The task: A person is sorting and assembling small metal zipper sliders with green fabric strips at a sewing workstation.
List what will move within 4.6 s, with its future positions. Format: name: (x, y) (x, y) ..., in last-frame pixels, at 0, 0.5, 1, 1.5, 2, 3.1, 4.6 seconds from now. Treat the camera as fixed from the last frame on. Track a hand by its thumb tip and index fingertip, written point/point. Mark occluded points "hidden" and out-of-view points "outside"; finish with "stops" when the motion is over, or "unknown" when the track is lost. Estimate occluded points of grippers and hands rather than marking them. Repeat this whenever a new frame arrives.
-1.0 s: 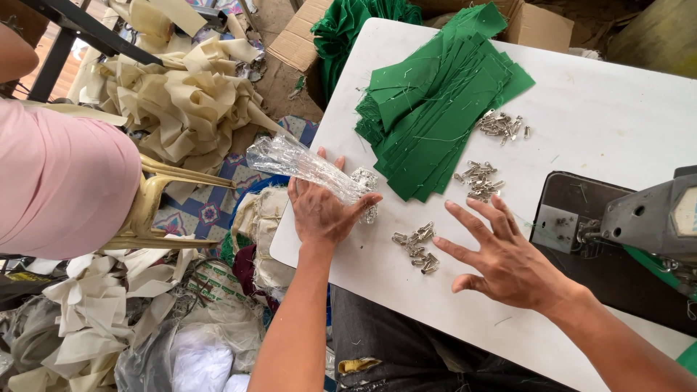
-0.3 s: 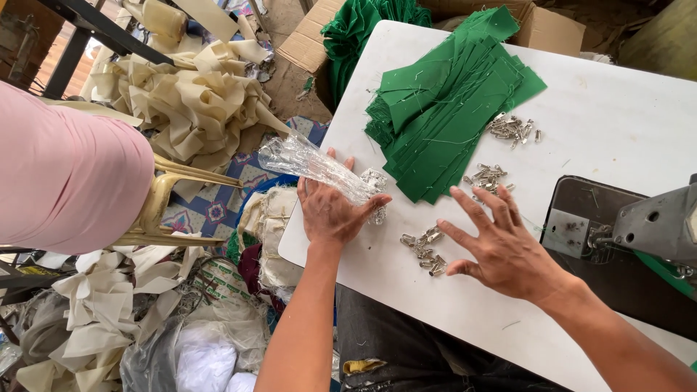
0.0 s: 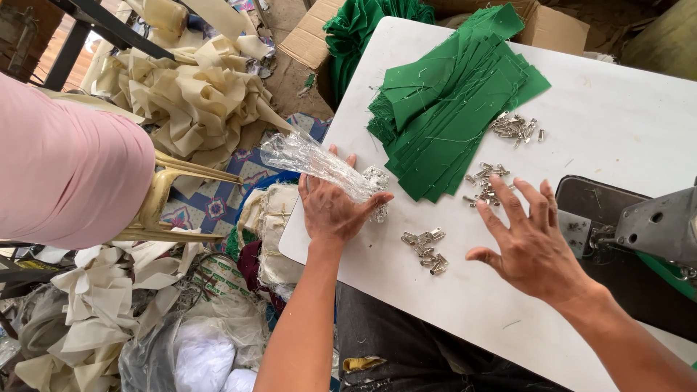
clear plastic bag of zipper sliders: (330, 172) (330, 172) (330, 172) (330, 172) (330, 172) (368, 198) (377, 189)
bunch of metal zipper sliders: (426, 250) (426, 250) (426, 250) (420, 244) (446, 264) (468, 232) (432, 173)
left hand: (388, 195)/(353, 153) (388, 194)/(353, 153) (387, 195)/(352, 153) (387, 202)/(343, 149) (267, 194)/(269, 155) (344, 205)/(365, 195) (405, 223)/(368, 132)
right hand: (465, 260)/(479, 206) (460, 238)/(476, 195) (446, 262)/(446, 215) (425, 273)/(405, 245) (461, 265)/(451, 266) (477, 242)/(463, 235) (419, 174)/(424, 175)

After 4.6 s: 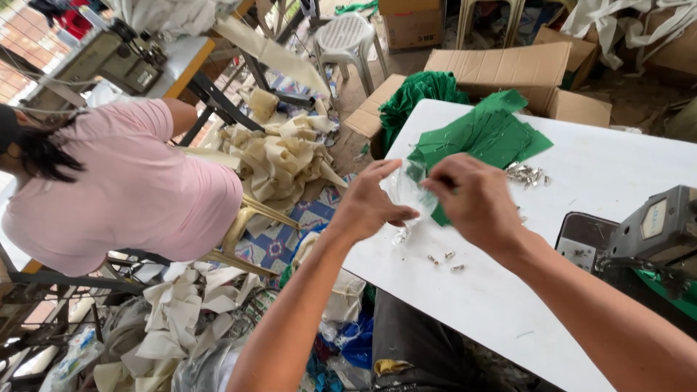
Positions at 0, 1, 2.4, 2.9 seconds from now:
left hand: (417, 213)/(397, 160) (405, 222)/(387, 168) (396, 212)/(392, 179) (443, 270)/(442, 254)
right hand: (429, 185)/(431, 185) (432, 188)/(430, 187) (422, 210)/(420, 165) (411, 219)/(412, 202)

